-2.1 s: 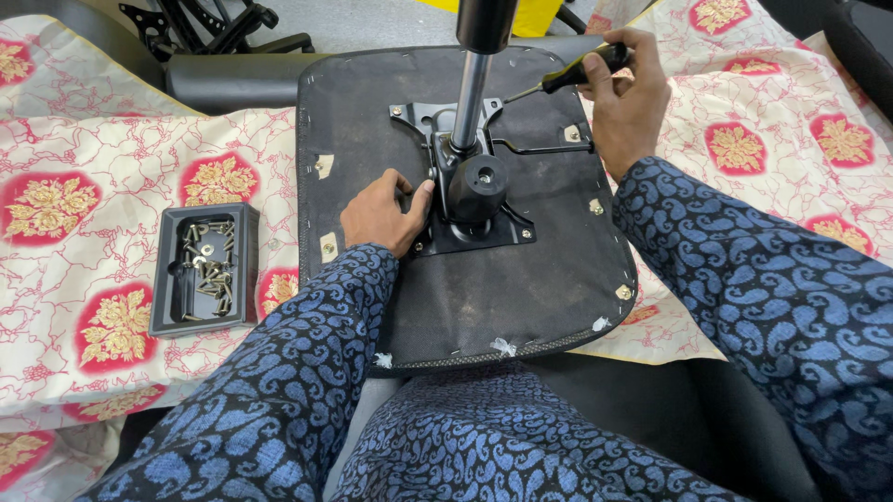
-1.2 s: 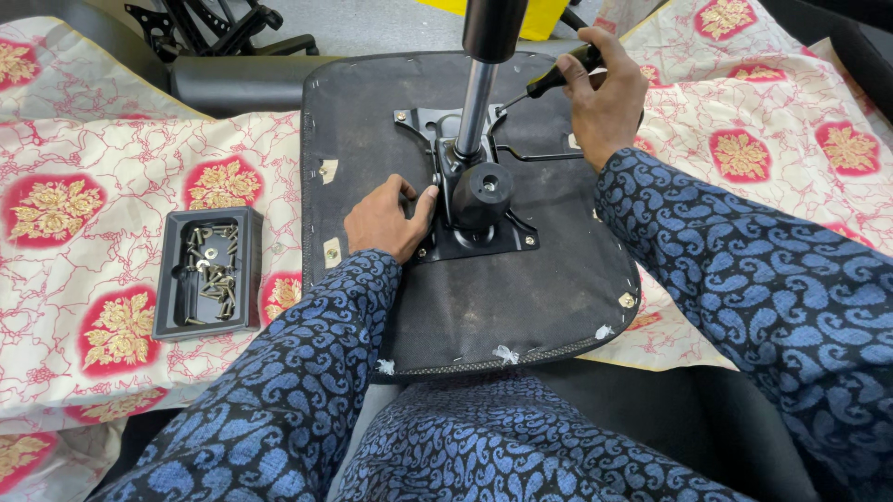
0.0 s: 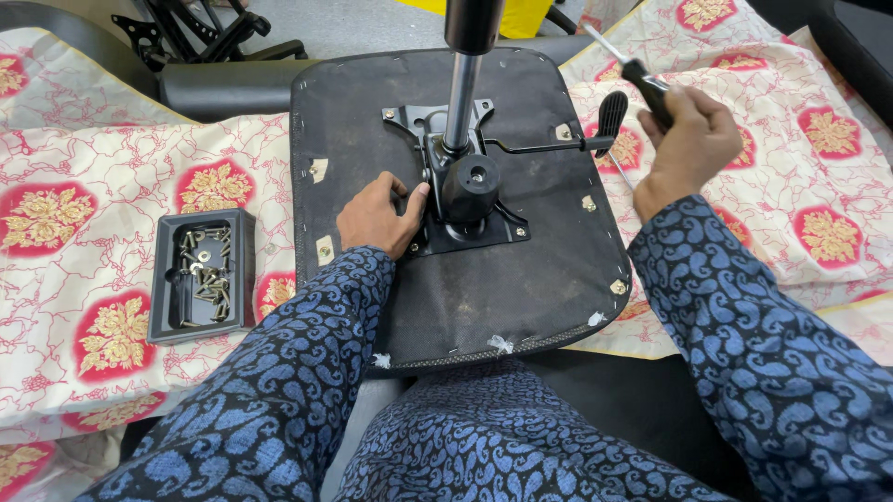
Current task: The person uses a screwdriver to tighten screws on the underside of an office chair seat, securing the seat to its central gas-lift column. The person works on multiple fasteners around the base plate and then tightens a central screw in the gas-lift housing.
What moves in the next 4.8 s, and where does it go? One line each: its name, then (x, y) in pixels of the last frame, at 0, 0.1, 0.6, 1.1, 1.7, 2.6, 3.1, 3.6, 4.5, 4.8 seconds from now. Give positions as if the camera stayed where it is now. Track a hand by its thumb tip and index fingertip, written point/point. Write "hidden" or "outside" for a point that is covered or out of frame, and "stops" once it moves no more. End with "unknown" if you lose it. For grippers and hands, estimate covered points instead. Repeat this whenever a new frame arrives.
black office chair seat with gas-lift column and base: (455, 176) (455, 176) (455, 176) (455, 176) (455, 176) (458, 162) (460, 156) (461, 157) (471, 154) (477, 164)
screwdriver with black and yellow handle: (642, 81) (679, 91) (623, 192) hidden hidden hidden hidden hidden hidden hidden
left hand: (426, 189)/(400, 200) (426, 190)/(400, 200) (426, 188)/(401, 200) (427, 187)/(405, 197) (484, 98)/(446, 45) (515, 22)/(496, 9) (528, 16)/(509, 0) (528, 10)/outside outside (537, 5)/outside
right hand: (678, 91)/(681, 90) (714, 108)/(718, 107) (639, 199)/(651, 195) (623, 196)/(626, 192) (461, 225)/(492, 164) (434, 179)/(484, 151) (453, 179)/(496, 145) (477, 168)/(531, 132) (500, 107)/(578, 81) (504, 107)/(571, 65)

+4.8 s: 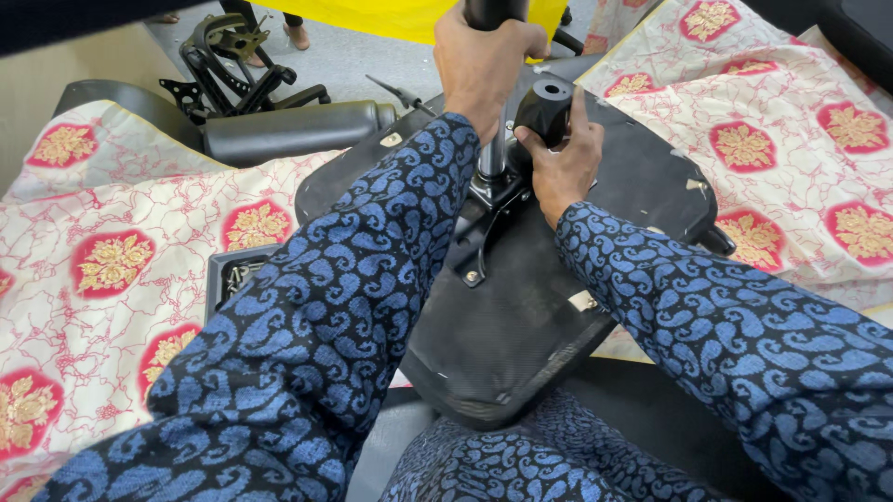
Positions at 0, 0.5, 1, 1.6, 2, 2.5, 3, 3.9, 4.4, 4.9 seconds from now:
left hand: (538, 43)/(513, 33) (561, 52)/(534, 34) (560, 54)/(535, 29) (565, 65)/(533, 30) (565, 63)/(540, 37) (563, 60)/(546, 39) (572, 49)/(550, 36) (571, 52)/(550, 35) (557, 48)/(533, 24) (548, 57)/(527, 35)
right hand: (517, 137)/(581, 88) (503, 124)/(515, 82) (518, 89)/(503, 86) (497, 181)/(497, 142) (482, 122)/(486, 129) (480, 124)/(488, 144) (488, 104)/(486, 118) (498, 103)/(500, 118) (491, 103)/(491, 100) (491, 88)/(480, 69)

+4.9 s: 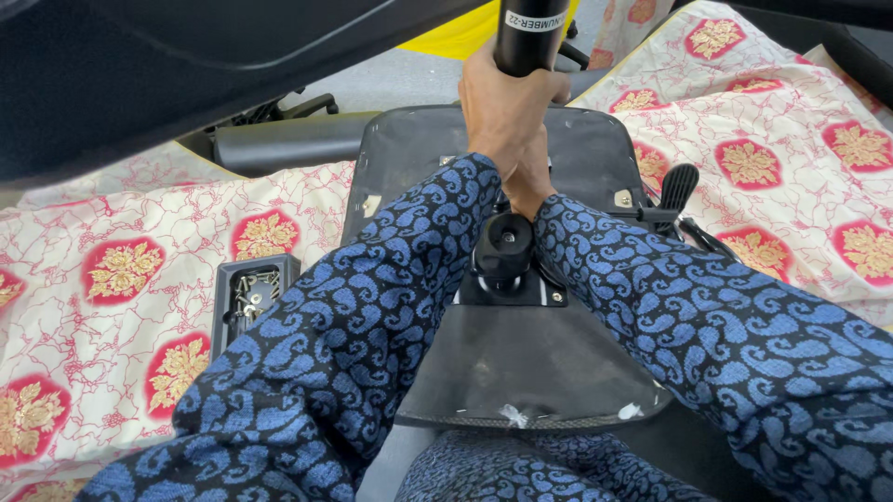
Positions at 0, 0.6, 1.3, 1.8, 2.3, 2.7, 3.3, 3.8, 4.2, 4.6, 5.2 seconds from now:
black office chair seat with gas-lift column and base: (505, 226) (500, 223) (498, 217) (488, 225) (488, 230) (495, 227) (489, 233) stops
long flathead screwdriver with black handle: (689, 227) (689, 227) (689, 227) (689, 227) (689, 227) (689, 227) (689, 227) (677, 232) (735, 201) (634, 239) (630, 221)
left hand: (562, 85)/(542, 61) (562, 92)/(542, 63) (557, 91)/(531, 66) (409, 192)/(367, 179) (404, 261)/(336, 225) (401, 265)/(372, 227) (538, 240)/(516, 215) (538, 243)/(517, 221) (537, 245)/(516, 223) (538, 245)/(506, 196) (519, 238)/(515, 227)
right hand: (504, 108)/(494, 87) (482, 110)/(484, 87) (481, 135)/(479, 127) (589, 209)/(600, 186) (648, 196)/(652, 200) (657, 161)/(649, 183) (682, 217)/(698, 214) (698, 247)/(717, 245) (781, 225)/(744, 228) (703, 211)/(696, 226) (692, 137)/(717, 137)

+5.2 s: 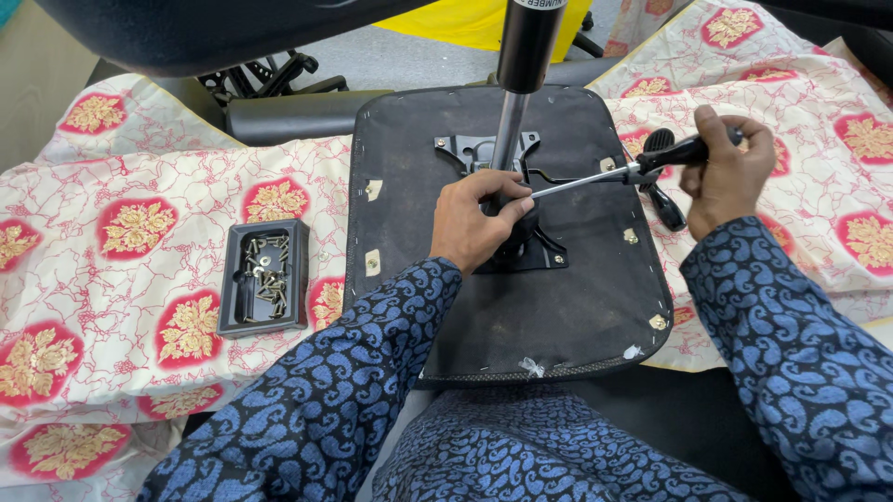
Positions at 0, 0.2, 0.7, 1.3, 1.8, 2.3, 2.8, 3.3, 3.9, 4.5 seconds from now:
screwdriver with black and yellow handle: (657, 197) (657, 197) (657, 197) (657, 197) (657, 197) (657, 197) (666, 204) (738, 214) (636, 147) (633, 143)
long flathead screwdriver with black handle: (645, 163) (633, 130) (568, 70) (648, 97) (721, 199) (685, 206) stops
left hand: (528, 202)/(525, 191) (526, 200)/(518, 194) (531, 200)/(514, 203) (543, 178)/(526, 170) (537, 199)/(526, 163) (540, 201)/(527, 168) (542, 204)/(530, 168) (538, 205)/(525, 168) (538, 212)/(529, 165) (537, 199)/(534, 191)
right hand: (701, 111)/(726, 114) (667, 86)/(719, 66) outside (671, 57)/(721, 31) (736, 206)/(742, 241) (711, 203)/(723, 218) (666, 223)/(688, 225) (791, 211)/(771, 220) (678, 108)/(717, 89) (646, 102)/(704, 73)

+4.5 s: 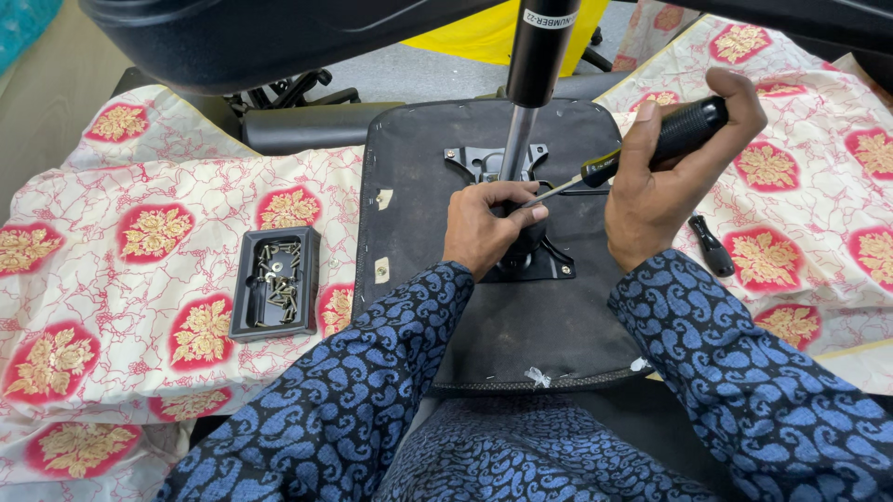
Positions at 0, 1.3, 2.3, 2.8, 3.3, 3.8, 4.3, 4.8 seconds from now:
screwdriver with black and yellow handle: (628, 156) (579, 156) (564, 147) (567, 142) (569, 146) (560, 145) stops
right hand: (648, 116)/(704, 88) (566, 119)/(606, 95) (592, 116)/(592, 50) (573, 107)/(591, 52) (557, 109)/(583, 77) (571, 115)/(580, 69) (600, 129)/(593, 60) (573, 112)/(582, 70)

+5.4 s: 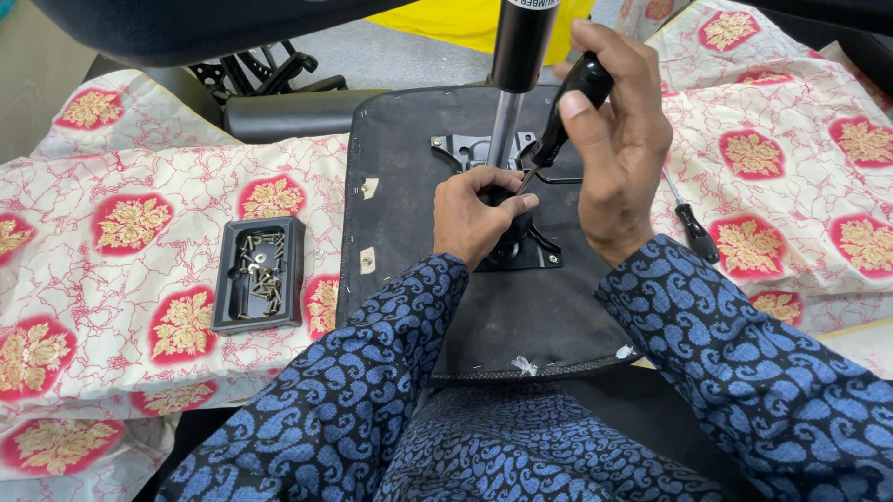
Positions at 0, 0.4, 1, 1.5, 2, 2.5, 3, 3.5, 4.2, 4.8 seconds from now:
right hand: (573, 99)/(579, 41) (548, 86)/(571, 60) (557, 82)/(576, 47) (565, 76)/(573, 37) (574, 85)/(569, 24) (579, 80)/(574, 33) (561, 78)/(578, 38) (567, 63)/(578, 45) (571, 66)/(586, 41) (579, 79)/(600, 27)

